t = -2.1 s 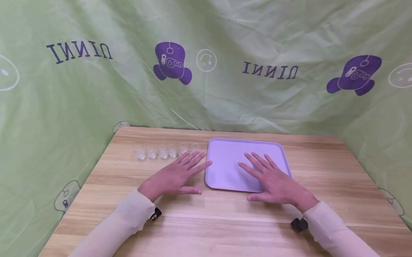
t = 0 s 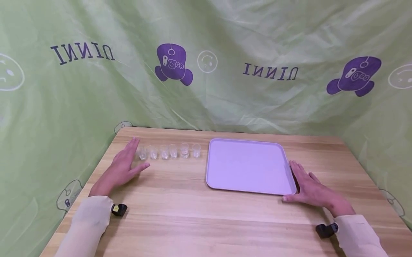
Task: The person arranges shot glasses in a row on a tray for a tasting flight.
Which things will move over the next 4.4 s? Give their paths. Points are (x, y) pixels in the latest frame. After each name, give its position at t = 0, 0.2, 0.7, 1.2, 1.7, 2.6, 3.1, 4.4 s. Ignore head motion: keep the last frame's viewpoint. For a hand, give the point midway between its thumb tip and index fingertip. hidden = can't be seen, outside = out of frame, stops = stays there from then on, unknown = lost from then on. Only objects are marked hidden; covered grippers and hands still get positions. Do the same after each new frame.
clear shot glass: (143, 153) (143, 153) (143, 153) (143, 154) (143, 154) (139, 149) (156, 147) (221, 157)
left hand: (142, 151) (141, 151) (142, 151) (141, 151) (141, 152) (139, 149) (157, 148) (222, 160)

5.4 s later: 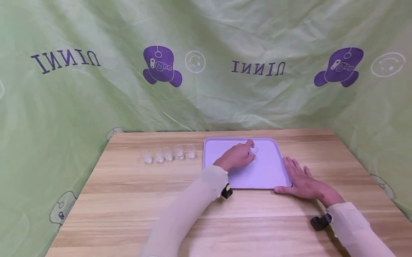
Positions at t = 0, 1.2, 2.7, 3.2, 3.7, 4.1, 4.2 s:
clear shot glass: (254, 152) (270, 154) stops
left hand: (254, 152) (272, 153) (248, 159) (202, 150) (170, 147) (158, 148) (155, 148)

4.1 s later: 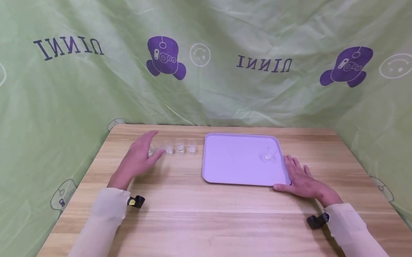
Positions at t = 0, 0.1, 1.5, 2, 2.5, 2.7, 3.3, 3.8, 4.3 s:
clear shot glass: (150, 151) (150, 151) (150, 151) (147, 149) (147, 149) (148, 149) (146, 147) (146, 145) (148, 142)
left hand: (159, 140) (157, 141) (146, 146) (148, 146) (147, 146) (147, 146) (146, 143) (147, 141) (149, 138)

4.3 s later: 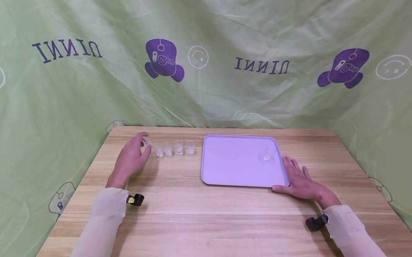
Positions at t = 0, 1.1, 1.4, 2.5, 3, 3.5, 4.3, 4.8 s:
clear shot glass: (147, 144) (174, 146) (185, 147) (220, 153) (236, 151) (246, 151) (255, 152) (258, 152)
left hand: (148, 140) (177, 143) (189, 146) (222, 155) (239, 153) (249, 153) (257, 151) (260, 151)

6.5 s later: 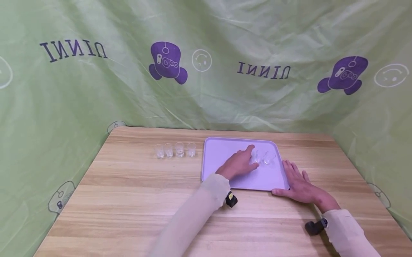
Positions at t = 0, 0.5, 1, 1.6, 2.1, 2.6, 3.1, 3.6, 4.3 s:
left hand: (257, 156) (254, 159) (244, 158) (208, 149) (177, 142) (165, 144) (162, 145) stops

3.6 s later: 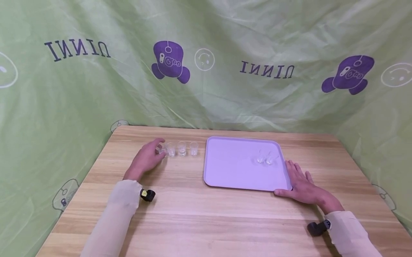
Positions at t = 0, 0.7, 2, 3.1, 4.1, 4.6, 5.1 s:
clear shot glass: (162, 149) (162, 149) (163, 144) (198, 152) (227, 153) (240, 155) (245, 153)
left hand: (164, 147) (163, 148) (165, 140) (202, 152) (230, 154) (243, 155) (248, 154)

